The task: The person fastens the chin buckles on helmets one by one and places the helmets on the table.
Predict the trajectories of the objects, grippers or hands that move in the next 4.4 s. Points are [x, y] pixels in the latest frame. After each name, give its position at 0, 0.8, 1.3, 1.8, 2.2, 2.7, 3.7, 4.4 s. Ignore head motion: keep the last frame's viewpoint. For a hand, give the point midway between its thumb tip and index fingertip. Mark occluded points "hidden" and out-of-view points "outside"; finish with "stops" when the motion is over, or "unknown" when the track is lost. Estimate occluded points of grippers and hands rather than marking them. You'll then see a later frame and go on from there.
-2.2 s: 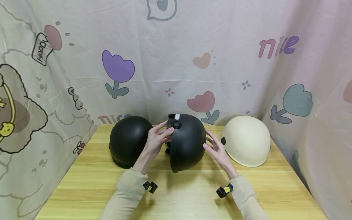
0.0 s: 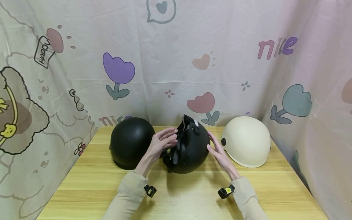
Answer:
left hand: [171, 133] [167, 150] [168, 153] [165, 150] [164, 146] [160, 142] stops
right hand: [205, 139] [206, 138] [208, 138] [209, 138] [212, 138] stops

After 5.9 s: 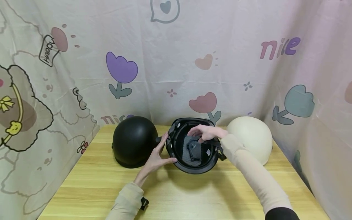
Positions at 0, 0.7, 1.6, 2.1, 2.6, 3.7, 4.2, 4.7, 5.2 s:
right hand: [190, 140] [194, 148] [192, 145] [191, 139] [190, 138] [189, 140] [195, 137] [198, 136] [199, 139]

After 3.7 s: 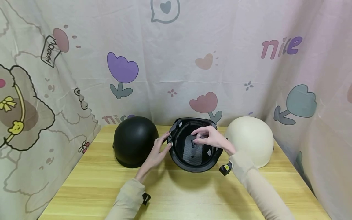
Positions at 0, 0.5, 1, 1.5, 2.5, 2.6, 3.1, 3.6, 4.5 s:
left hand: [167, 140] [165, 140] [164, 138] [162, 138] [158, 134] [159, 133] [176, 134] [181, 137] [181, 138]
right hand: [190, 140] [195, 137] [198, 136] [199, 139] [200, 135] [200, 135] [199, 135] [199, 137] [197, 139]

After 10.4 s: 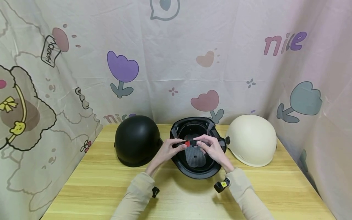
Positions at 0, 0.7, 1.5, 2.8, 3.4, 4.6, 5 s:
black helmet with gray chin straps: [196, 148] [195, 148] [190, 141] [190, 141] [188, 140] [184, 140] [184, 140]
left hand: [184, 146] [184, 152] [180, 150] [167, 140] [160, 135] [156, 135] [156, 134]
right hand: [193, 143] [190, 145] [207, 132] [210, 139] [208, 142] [205, 144] [203, 146]

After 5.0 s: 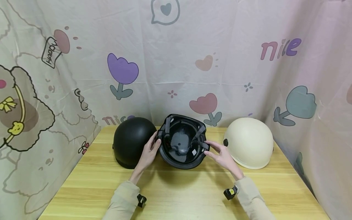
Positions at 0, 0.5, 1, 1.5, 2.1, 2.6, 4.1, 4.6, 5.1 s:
black helmet with gray chin straps: [183, 142] [182, 142] [181, 143] [181, 143] [181, 144] [182, 146] [180, 148] stops
left hand: [155, 136] [154, 135] [153, 134] [153, 134] [154, 135] [158, 138] [163, 139] [167, 139] [168, 137]
right hand: [202, 148] [200, 150] [199, 151] [198, 153] [198, 154] [198, 155] [195, 159] stops

